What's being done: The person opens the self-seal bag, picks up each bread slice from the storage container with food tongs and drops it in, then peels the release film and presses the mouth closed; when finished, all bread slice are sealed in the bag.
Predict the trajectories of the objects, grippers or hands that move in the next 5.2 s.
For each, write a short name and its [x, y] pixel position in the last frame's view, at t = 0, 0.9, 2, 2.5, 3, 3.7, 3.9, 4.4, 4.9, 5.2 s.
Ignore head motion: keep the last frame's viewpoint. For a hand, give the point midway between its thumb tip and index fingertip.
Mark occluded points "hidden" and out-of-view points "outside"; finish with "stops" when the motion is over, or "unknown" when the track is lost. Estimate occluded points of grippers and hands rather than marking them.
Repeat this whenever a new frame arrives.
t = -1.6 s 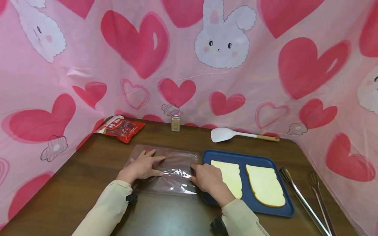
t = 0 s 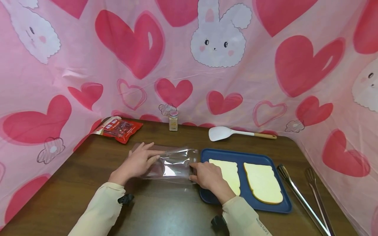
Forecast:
metal food tongs: [309, 201] [309, 201] [309, 201] [312, 202] [312, 197] [258, 199] [248, 204] stops
right hand: [189, 174] [190, 173] [311, 184] [317, 208] [315, 202] [258, 205] [249, 212] [247, 216] stops

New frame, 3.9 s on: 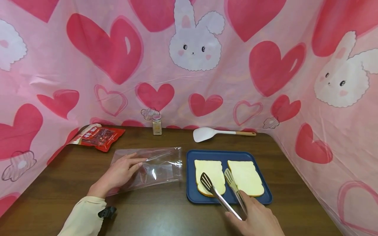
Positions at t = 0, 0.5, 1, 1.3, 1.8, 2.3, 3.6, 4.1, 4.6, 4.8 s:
slice of white bread: [210, 178] [210, 178] [209, 176] [210, 175] [210, 174] [210, 172] [209, 171] [207, 169] [192, 168] [189, 168]
metal food tongs: [230, 199] [227, 202] [227, 202] [228, 201] [228, 197] [228, 194] [229, 198] [229, 195] [219, 186] [216, 182]
right hand: [234, 207] [232, 211] [231, 210] [231, 209] [230, 203] [231, 201] [229, 206] [233, 206] [228, 195] [225, 189]

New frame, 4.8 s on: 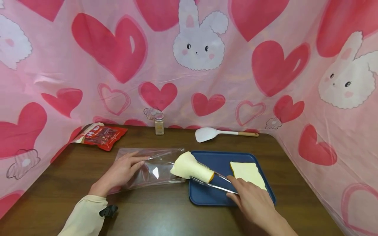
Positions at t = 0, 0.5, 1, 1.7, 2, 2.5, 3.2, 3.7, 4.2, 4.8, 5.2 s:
slice of white bread: [191, 168] [184, 169] [177, 170] [168, 169] [165, 169] [163, 169] [161, 171] [160, 172] [159, 171] stops
metal food tongs: [219, 182] [215, 177] [208, 173] [198, 170] [194, 170] [193, 170] [191, 171] [190, 172] [189, 171] [185, 171] [185, 171]
right hand: [228, 190] [223, 181] [215, 175] [204, 172] [201, 172] [200, 174] [197, 173] [196, 175] [195, 174] [192, 173] [192, 174]

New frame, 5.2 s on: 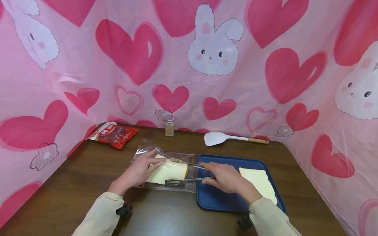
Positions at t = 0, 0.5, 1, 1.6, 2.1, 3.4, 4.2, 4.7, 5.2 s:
slice of white bread: [167, 171] [165, 171] [162, 170] [161, 170] [159, 171] stops
metal food tongs: [194, 173] [190, 174] [186, 172] [186, 171] [183, 171] [187, 173] [194, 172] [218, 178] [246, 189]
right hand: [202, 176] [197, 176] [193, 174] [191, 174] [188, 173] [196, 174] [203, 174] [229, 183] [257, 195]

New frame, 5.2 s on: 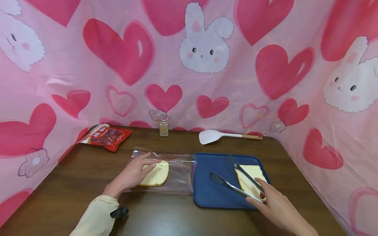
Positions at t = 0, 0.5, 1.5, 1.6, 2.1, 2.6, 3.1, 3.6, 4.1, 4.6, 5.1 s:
slice of white bread: [251, 180] [251, 180] [250, 178] [249, 178] [251, 179] [250, 178] [250, 178] [249, 179] [244, 178] [231, 174] [210, 174]
metal food tongs: [241, 185] [274, 196] [274, 199] [274, 198] [272, 204] [269, 201] [269, 201] [268, 201] [265, 202] [253, 192] [235, 187]
right hand: [252, 191] [286, 211] [285, 212] [285, 212] [285, 219] [280, 216] [277, 217] [275, 219] [274, 218] [267, 207] [247, 195]

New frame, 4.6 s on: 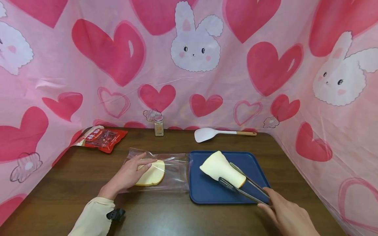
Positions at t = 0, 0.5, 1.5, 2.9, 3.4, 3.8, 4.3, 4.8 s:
slice of white bread: [222, 170] [201, 171] [181, 173] [152, 173] [149, 173] stops
metal food tongs: [248, 188] [230, 183] [212, 178] [180, 170] [176, 169] [173, 168] stops
right hand: [261, 202] [242, 191] [221, 181] [188, 172] [184, 169] [181, 167] stops

